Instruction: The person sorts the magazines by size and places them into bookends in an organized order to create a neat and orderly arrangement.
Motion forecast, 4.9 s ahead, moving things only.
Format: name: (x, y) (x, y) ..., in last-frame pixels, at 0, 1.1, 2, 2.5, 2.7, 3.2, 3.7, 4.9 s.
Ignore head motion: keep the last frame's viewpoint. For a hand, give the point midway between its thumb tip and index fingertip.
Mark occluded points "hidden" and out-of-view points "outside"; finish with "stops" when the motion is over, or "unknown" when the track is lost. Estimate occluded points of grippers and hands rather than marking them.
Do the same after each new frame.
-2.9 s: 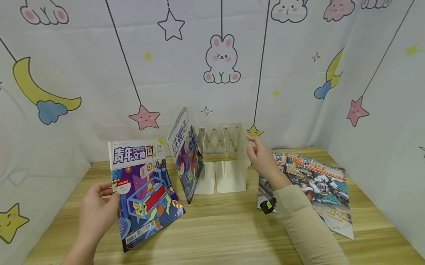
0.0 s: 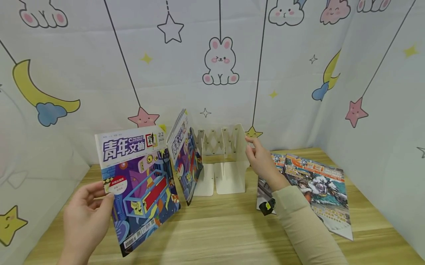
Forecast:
purple illustrated magazine: (139, 188) (134, 184) (126, 185) (123, 186) (123, 185) (122, 184) (125, 184) (140, 182)
left hand: (108, 186) (101, 188) (88, 192) (80, 194) (79, 195) (79, 196) (83, 198) (99, 194)

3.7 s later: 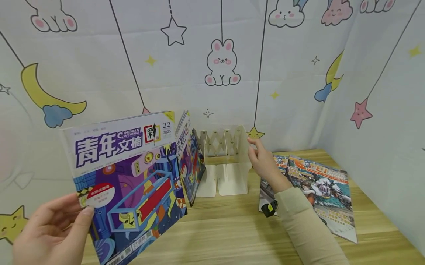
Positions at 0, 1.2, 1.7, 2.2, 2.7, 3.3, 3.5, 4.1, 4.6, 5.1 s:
purple illustrated magazine: (127, 185) (143, 184) (159, 182) (166, 179) (172, 176) (175, 174) (175, 174) (178, 172) (180, 171) (182, 168)
left hand: (85, 199) (101, 195) (121, 196) (134, 194) (142, 192) (148, 189) (149, 188) (153, 186) (157, 184) (162, 183)

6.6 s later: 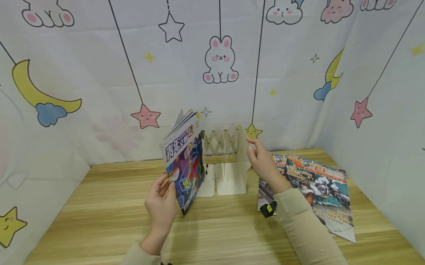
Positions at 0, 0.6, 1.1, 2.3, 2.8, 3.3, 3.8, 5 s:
left hand: (169, 178) (170, 177) (173, 176) (179, 175) (177, 173) (176, 169) (176, 168) (174, 154)
right hand: (243, 142) (243, 142) (242, 142) (241, 140) (241, 139) (242, 139) (246, 144) (263, 159)

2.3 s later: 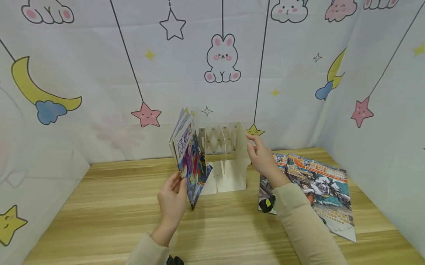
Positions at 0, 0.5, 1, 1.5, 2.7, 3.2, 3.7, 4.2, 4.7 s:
left hand: (180, 174) (178, 172) (177, 168) (178, 167) (175, 153) (177, 148) stops
right hand: (242, 139) (242, 138) (244, 139) (247, 144) (264, 158) (270, 162) (279, 170) (280, 181) (279, 182)

